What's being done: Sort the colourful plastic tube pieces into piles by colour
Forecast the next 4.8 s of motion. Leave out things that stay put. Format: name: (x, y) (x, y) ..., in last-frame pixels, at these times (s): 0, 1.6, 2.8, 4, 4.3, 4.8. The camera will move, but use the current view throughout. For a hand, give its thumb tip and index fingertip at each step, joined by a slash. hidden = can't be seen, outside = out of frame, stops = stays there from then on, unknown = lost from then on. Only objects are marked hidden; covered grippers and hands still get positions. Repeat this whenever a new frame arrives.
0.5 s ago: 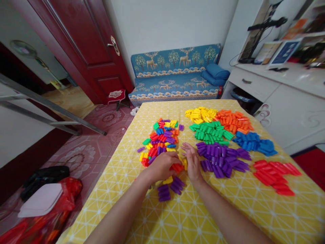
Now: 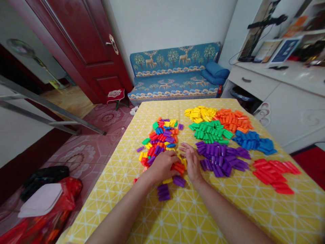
purple tube piece: hidden hidden (172, 146) (174, 155) (174, 155) hidden
left hand: (179, 174)/(181, 164) (174, 152)/(179, 150) (166, 150)/(171, 142) (166, 144)/(167, 140) stops
right hand: (188, 150)/(183, 144) (212, 124)/(212, 121) (174, 150)/(172, 138) (174, 148)/(175, 140) (177, 144)/(177, 142) (180, 142)/(181, 141)

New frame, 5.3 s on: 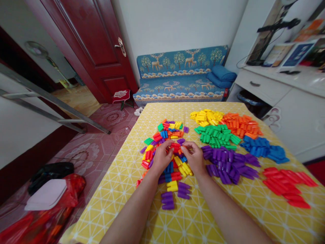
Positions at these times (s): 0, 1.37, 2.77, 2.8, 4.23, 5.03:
red tube piece: (176, 148) hidden (293, 178) (296, 179) hidden hidden
bunch of red tube pieces: hidden hidden hidden hidden (186, 159) (278, 173)
left hand: (172, 149)/(175, 142) (171, 149)/(173, 141) (175, 150)/(177, 147) (175, 150)/(177, 147) (185, 155)/(187, 146) (184, 157)/(186, 148)

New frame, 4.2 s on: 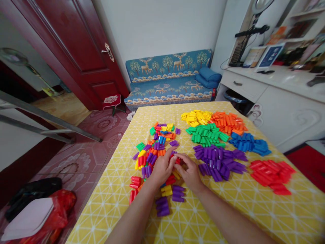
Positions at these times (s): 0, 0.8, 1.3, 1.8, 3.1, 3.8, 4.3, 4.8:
heap of mixed-colour tube pieces: (156, 155) (156, 155) (156, 155) (156, 155) (158, 164) (159, 164) (159, 160) (159, 160)
bunch of red tube pieces: (178, 161) (260, 166) (279, 174) (279, 174) hidden hidden hidden hidden
blue tube piece: hidden hidden hidden hidden hidden hidden (164, 165) (166, 157)
left hand: (177, 157)/(178, 148) (176, 159)/(177, 150) (176, 159)/(178, 152) (162, 148)/(169, 148) (167, 150)/(166, 139) (167, 160)/(163, 148) (169, 176)/(169, 158) (168, 161)/(167, 155)
right hand: (176, 163)/(174, 155) (253, 165)/(263, 154) (278, 176)/(297, 165) (174, 162)/(175, 151) (178, 157)/(175, 155) (173, 164)/(171, 153) (172, 168)/(167, 153) (169, 167)/(171, 151)

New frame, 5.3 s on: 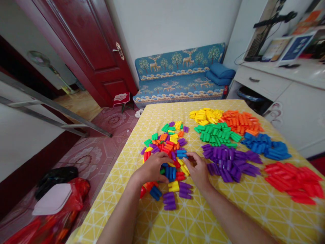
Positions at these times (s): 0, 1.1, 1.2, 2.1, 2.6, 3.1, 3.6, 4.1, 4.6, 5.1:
blue tube piece: (181, 155) (214, 140) (247, 133) hidden hidden hidden hidden hidden hidden hidden
blue tube piece: hidden (171, 157) (172, 157) (178, 155) (183, 159) (262, 134) (262, 140) hidden hidden hidden
left hand: (169, 183)/(176, 164) (174, 157)/(175, 155) (173, 157)/(175, 155) (177, 158)/(179, 152) (179, 158)/(178, 159) (178, 157)/(176, 159) (174, 152)/(176, 151) (173, 155)/(175, 146) (178, 159)/(179, 149) (175, 157)/(177, 152)
right hand: (185, 158)/(185, 156) (219, 145)/(221, 140) (251, 136)/(255, 134) (194, 157)/(191, 147) (185, 161)/(183, 156) (261, 133)/(264, 132) (254, 141)/(254, 138) (170, 164)/(165, 156) (181, 154)/(180, 149) (177, 161)/(176, 151)

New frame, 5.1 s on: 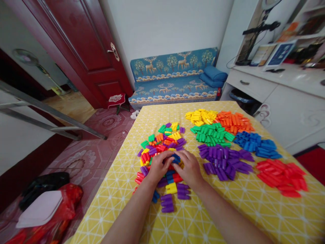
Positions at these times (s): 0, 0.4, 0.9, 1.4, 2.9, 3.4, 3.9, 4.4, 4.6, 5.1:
bunch of blue tube pieces: (176, 159) (255, 134) (244, 138) hidden hidden hidden hidden hidden hidden hidden
red tube piece: hidden hidden hidden hidden hidden hidden hidden (170, 145) (170, 144) (180, 154)
left hand: (173, 158)/(174, 153) (172, 157)/(175, 152) (171, 156)/(174, 153) (144, 148)/(158, 147) (172, 147)/(175, 141) (170, 146)/(174, 143) (171, 146)/(174, 143) (172, 146)/(174, 143) (172, 143)/(174, 142) (176, 143)/(174, 146)
right hand: (174, 162)/(173, 152) (248, 133)/(254, 129) (236, 137)/(236, 133) (177, 158)/(175, 150) (179, 154)/(177, 148) (179, 155)/(177, 149) (179, 155)/(177, 150) (179, 155)/(177, 150) (180, 154)/(178, 146) (177, 155)/(176, 149)

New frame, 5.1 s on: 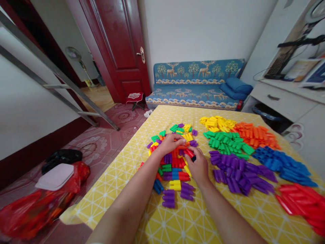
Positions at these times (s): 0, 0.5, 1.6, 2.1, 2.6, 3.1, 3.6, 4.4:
heap of mixed-colour tube pieces: (173, 160) (171, 159) (177, 160) (174, 158) (175, 153) (177, 147) (176, 144) (180, 137)
red tube piece: (189, 153) (189, 153) hidden (196, 152) (196, 152) (196, 152) (193, 152) (188, 145)
left hand: (188, 140)/(185, 144) (165, 150)/(166, 142) (197, 139)/(199, 132) (182, 134)/(185, 129) outside/(169, 228) (177, 190)/(185, 198) (168, 148)/(170, 132) (176, 131)/(175, 129)

